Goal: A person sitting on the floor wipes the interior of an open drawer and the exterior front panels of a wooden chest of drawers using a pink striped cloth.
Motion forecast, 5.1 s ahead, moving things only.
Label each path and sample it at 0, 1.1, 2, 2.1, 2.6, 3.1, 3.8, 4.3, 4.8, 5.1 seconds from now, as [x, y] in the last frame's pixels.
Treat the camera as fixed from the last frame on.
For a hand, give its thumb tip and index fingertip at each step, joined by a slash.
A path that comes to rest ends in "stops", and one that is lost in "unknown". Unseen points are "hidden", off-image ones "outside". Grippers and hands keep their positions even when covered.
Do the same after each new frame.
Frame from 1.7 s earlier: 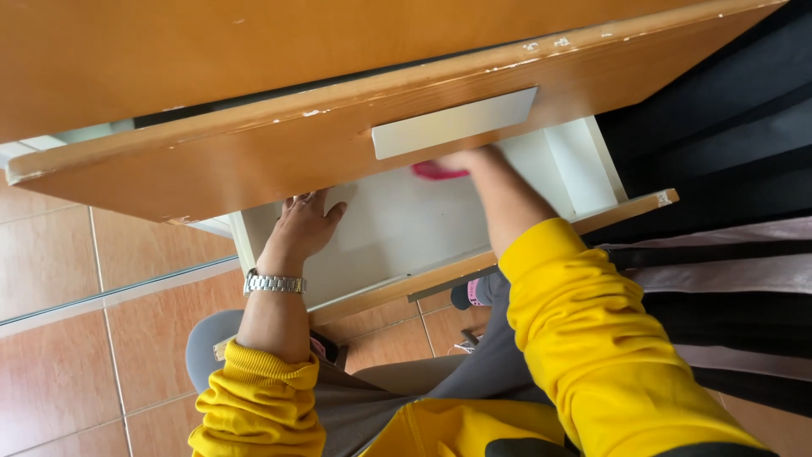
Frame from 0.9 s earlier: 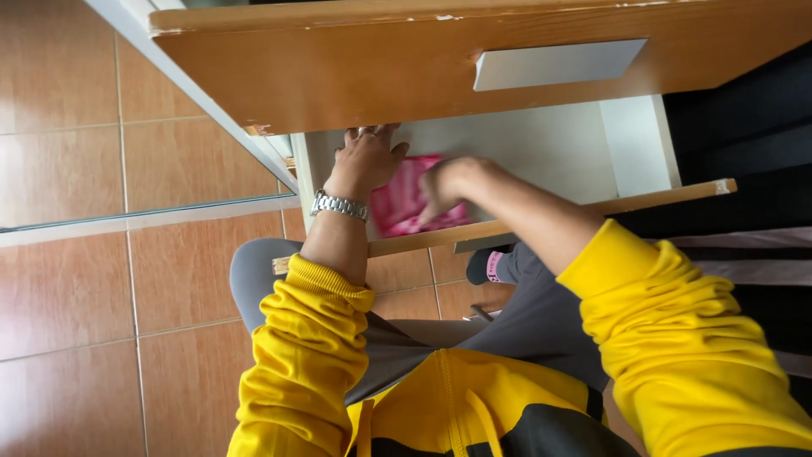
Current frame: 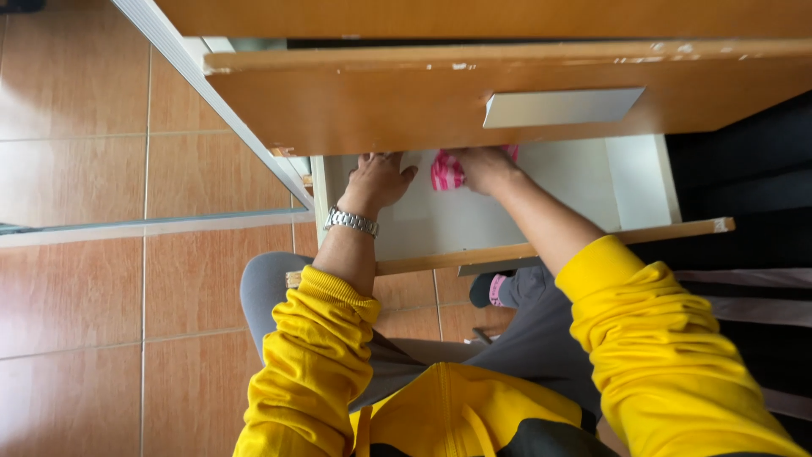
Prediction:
pink striped cloth: [459, 169] [451, 217] [697, 186] [685, 190] [431, 235] [462, 226] [627, 216] [417, 246] [517, 231] [604, 218]
left hand: [412, 168]/[402, 145] [393, 197]/[402, 173] [393, 196]/[398, 173] [395, 197]/[400, 173] [397, 193]/[401, 167] [391, 196]/[393, 173] [395, 200]/[396, 176] [391, 201]/[395, 178] stops
right hand: [465, 182]/[447, 148] [446, 246]/[448, 213] [661, 196]/[678, 183] [647, 206]/[668, 190] [421, 279]/[395, 252] [457, 239]/[449, 225] [627, 224]/[632, 218] [399, 245]/[390, 241] [522, 221]/[522, 215] [618, 197]/[615, 202]

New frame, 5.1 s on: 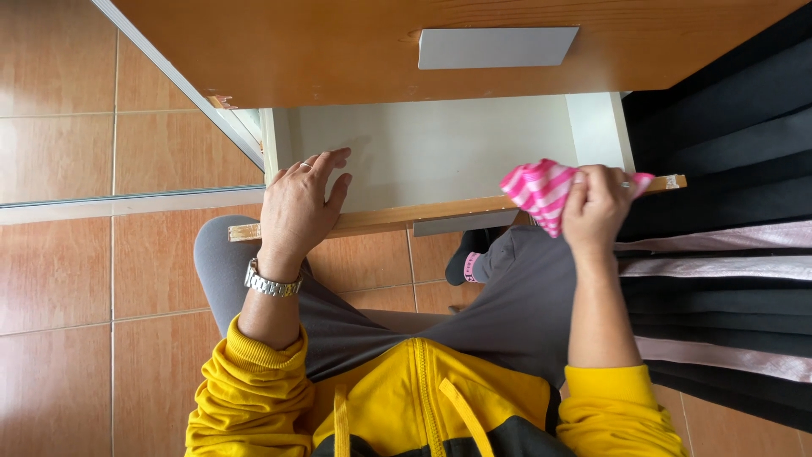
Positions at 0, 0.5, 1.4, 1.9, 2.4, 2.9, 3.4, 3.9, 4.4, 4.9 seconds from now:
pink striped cloth: [562, 193] [571, 192] [403, 219] [515, 212] [594, 203] [394, 226] [433, 208] [606, 185] [472, 202] [452, 202]
left hand: [342, 179]/[344, 155] [347, 179]/[349, 151] [348, 184]/[351, 163] [350, 194]/[351, 172] [353, 195]/[354, 171] [350, 179]/[348, 153] [359, 185]/[356, 154] stops
right hand: [575, 171]/[573, 177] [584, 170]/[580, 178] [376, 234]/[363, 210] [497, 221]/[493, 199] [578, 199]/[578, 191] [357, 235]/[348, 219] [421, 220]/[414, 202] [596, 186]/[588, 175] [457, 205]/[448, 192] [442, 211]/[427, 194]

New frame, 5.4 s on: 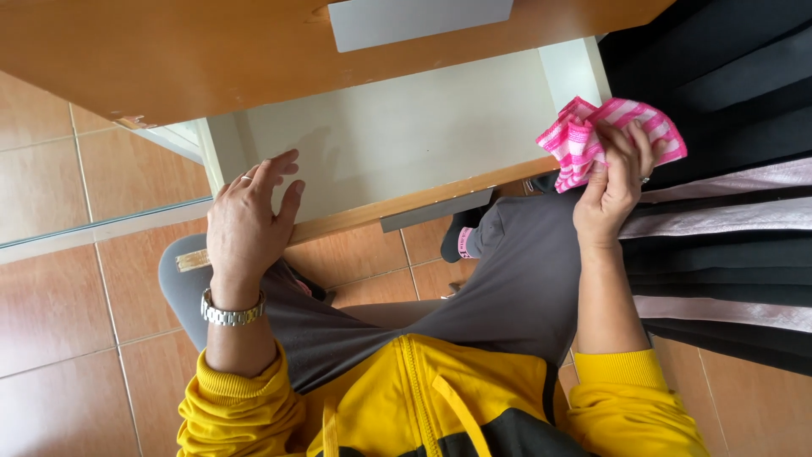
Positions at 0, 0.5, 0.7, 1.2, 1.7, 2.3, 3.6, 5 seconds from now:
pink striped cloth: [609, 140] [423, 190] [348, 210] [432, 185] [553, 188] [530, 151] [523, 86] [164, 63]
wooden drawer with white interior and metal handle: [434, 198] [434, 198] [434, 198] [434, 198] [436, 206] [435, 167] [412, 98] [398, 95]
chipped wooden drawer with metal handle: [421, 19] [421, 19] [421, 19] [421, 19] [421, 19] [421, 19] [421, 19] outside
left hand: [293, 187]/[290, 158] [293, 184]/[291, 151] [274, 180]/[285, 150] [277, 184]/[280, 158] [259, 211]/[271, 189] [208, 172]/[207, 139] [52, 121]/outside [33, 70]/outside
right hand: [597, 153]/[591, 141] [407, 208]/[394, 198] [315, 234]/[294, 219] [418, 202]/[411, 197] [568, 205]/[569, 203] [536, 151]/[538, 148] [522, 79]/[533, 65] [169, 72]/[113, 51]

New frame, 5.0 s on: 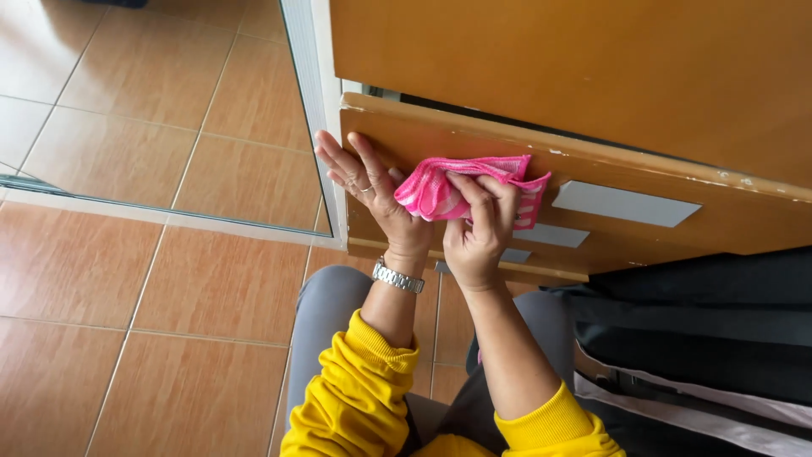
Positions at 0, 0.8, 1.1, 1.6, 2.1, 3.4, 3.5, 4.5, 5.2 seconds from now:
pink striped cloth: [469, 188] [645, 191] [802, 220] [716, 235] [457, 171] [459, 161] [474, 157] hidden [805, 97]
left hand: [396, 163]/[350, 132] [520, 201]/[516, 163] [508, 205]/[517, 172] [464, 210]/[499, 172] [343, 171]/[297, 134] [371, 167]/[359, 134] [375, 172]/[365, 140] [372, 175]/[336, 142] [452, 175]/[442, 130]
right hand: [461, 190]/[449, 172] [606, 206]/[611, 172] [747, 227]/[804, 205] [706, 252]/[740, 239] [428, 203]/[445, 155] [443, 191]/[427, 153] [455, 187]/[437, 147] unknown

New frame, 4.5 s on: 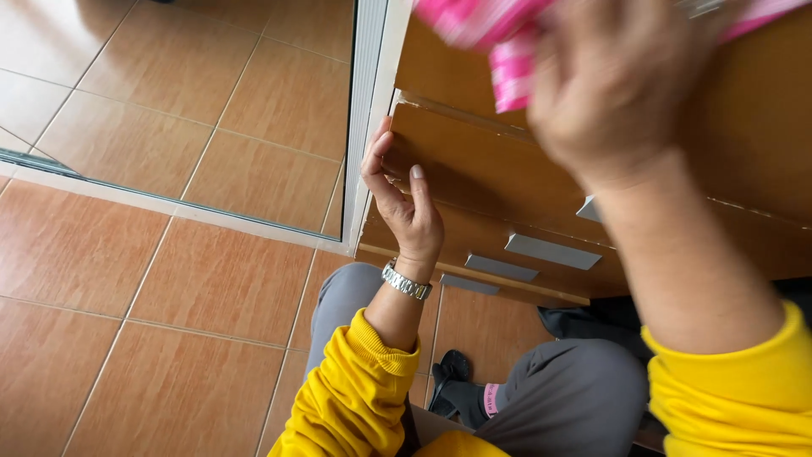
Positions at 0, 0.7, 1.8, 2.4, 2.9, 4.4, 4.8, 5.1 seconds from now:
pink striped cloth: hidden [801, 140] [617, 150] outside [699, 261] [648, 260] [516, 237] [558, 250]
left hand: [416, 171]/[392, 138] [483, 181]/[484, 138] [529, 190]/[480, 144] [511, 182]/[487, 140] [528, 208]/[470, 150] [478, 210]/[483, 160] [466, 205]/[482, 170] [454, 202]/[460, 171]

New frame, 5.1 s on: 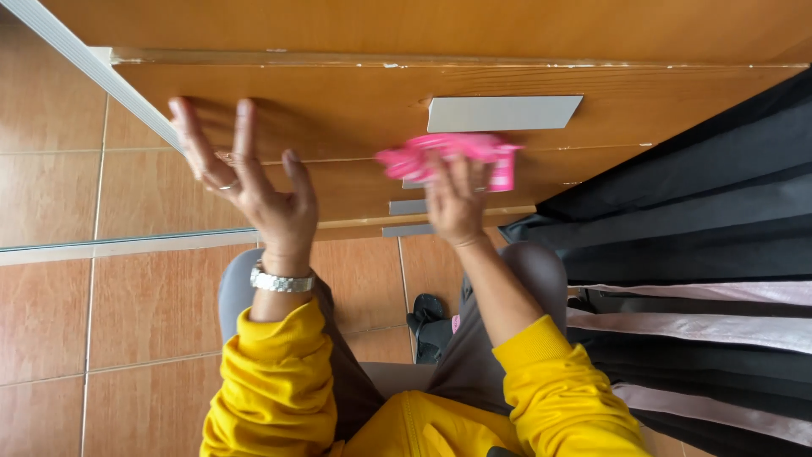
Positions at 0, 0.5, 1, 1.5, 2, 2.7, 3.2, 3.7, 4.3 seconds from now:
pink striped cloth: [450, 160] [413, 159] [610, 136] [561, 139] [579, 148] [554, 147] [416, 167] [474, 157] [610, 160]
left hand: [285, 145]/[250, 106] [346, 163]/[321, 112] [335, 163]/[325, 113] [358, 161]/[344, 110] [358, 165]/[353, 112] [352, 167]/[347, 121] [329, 163]/[316, 123] [386, 165]/[404, 139] [395, 160]/[409, 118]
right hand: [430, 179]/[434, 149] [395, 188]/[401, 150] [567, 157]/[608, 138] [525, 156]/[564, 130] [555, 158]/[585, 145] [503, 162]/[547, 141] [403, 187]/[411, 155] [440, 168]/[484, 139] [608, 146]/[629, 150]

